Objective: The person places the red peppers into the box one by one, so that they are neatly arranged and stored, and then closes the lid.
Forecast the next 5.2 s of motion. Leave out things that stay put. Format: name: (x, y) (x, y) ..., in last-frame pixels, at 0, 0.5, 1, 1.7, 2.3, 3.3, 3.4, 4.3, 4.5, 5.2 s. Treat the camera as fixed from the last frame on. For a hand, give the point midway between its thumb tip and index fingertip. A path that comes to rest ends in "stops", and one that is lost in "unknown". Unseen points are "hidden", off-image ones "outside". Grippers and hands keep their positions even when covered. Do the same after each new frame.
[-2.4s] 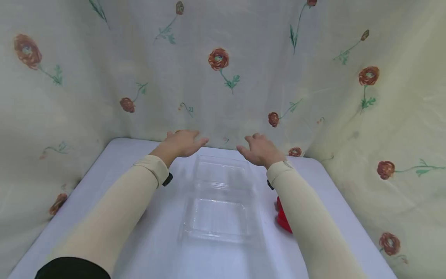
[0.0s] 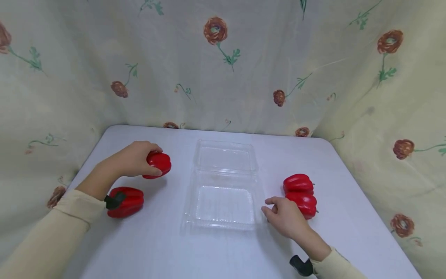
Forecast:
red bell pepper: (157, 165) (193, 167) (209, 179) (212, 187) stops
left hand: (171, 163) (204, 168) (219, 177) (223, 185) (224, 186) (221, 182) (219, 179) (176, 164) (166, 165) (141, 173)

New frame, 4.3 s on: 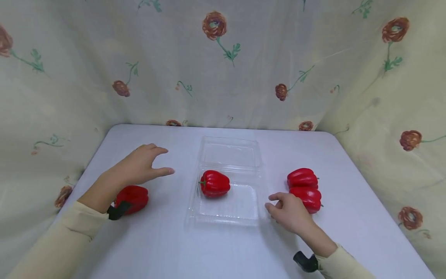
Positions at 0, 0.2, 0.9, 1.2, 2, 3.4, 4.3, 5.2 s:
red bell pepper: (131, 200) (131, 200) (131, 200) (131, 200) (132, 198) (173, 185) (209, 197) (213, 202)
left hand: (179, 162) (169, 163) (145, 171) (141, 179) (143, 192) (180, 183) (215, 193) (219, 198)

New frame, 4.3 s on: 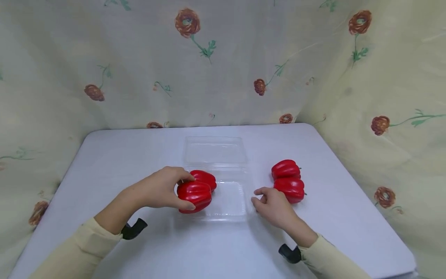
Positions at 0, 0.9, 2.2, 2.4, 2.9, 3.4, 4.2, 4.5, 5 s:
red bell pepper: (194, 197) (199, 201) (199, 207) stops
red bell pepper: (289, 190) (289, 190) (289, 190) (289, 190) (289, 190) (289, 189) (284, 181) (270, 175) (249, 174)
left hand: (201, 192) (206, 197) (208, 202) (208, 202) (206, 201) (198, 199) stops
right hand: (256, 195) (255, 195) (255, 196) (257, 195) (279, 187) (292, 186) (286, 180) (274, 173) (254, 172)

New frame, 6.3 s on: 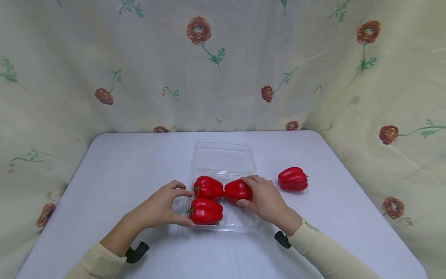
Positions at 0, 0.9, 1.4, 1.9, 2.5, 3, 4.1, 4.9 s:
red bell pepper: (293, 179) (293, 179) (293, 179) (292, 180) (293, 182) (282, 179) (251, 205) (241, 209)
right hand: (244, 189) (272, 172) (295, 176) (295, 177) (295, 178) (285, 176) (254, 200) (245, 206)

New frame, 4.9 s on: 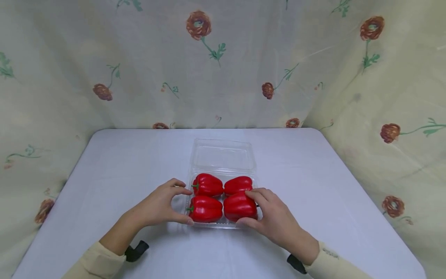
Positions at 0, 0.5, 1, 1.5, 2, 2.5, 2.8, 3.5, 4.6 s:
right hand: (244, 204) (243, 203) (247, 208) (248, 204) (262, 179) (263, 159) (259, 155) (258, 156) (265, 170)

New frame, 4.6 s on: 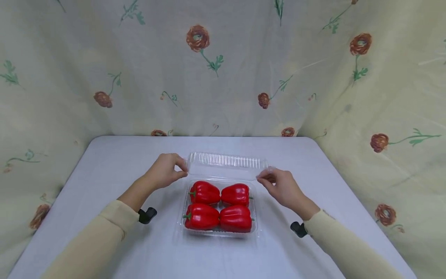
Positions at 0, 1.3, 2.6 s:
clear plastic clamshell box: (221, 197) (220, 205) (219, 207)
left hand: (196, 171) (190, 202) (189, 212)
right hand: (260, 177) (259, 194) (260, 223)

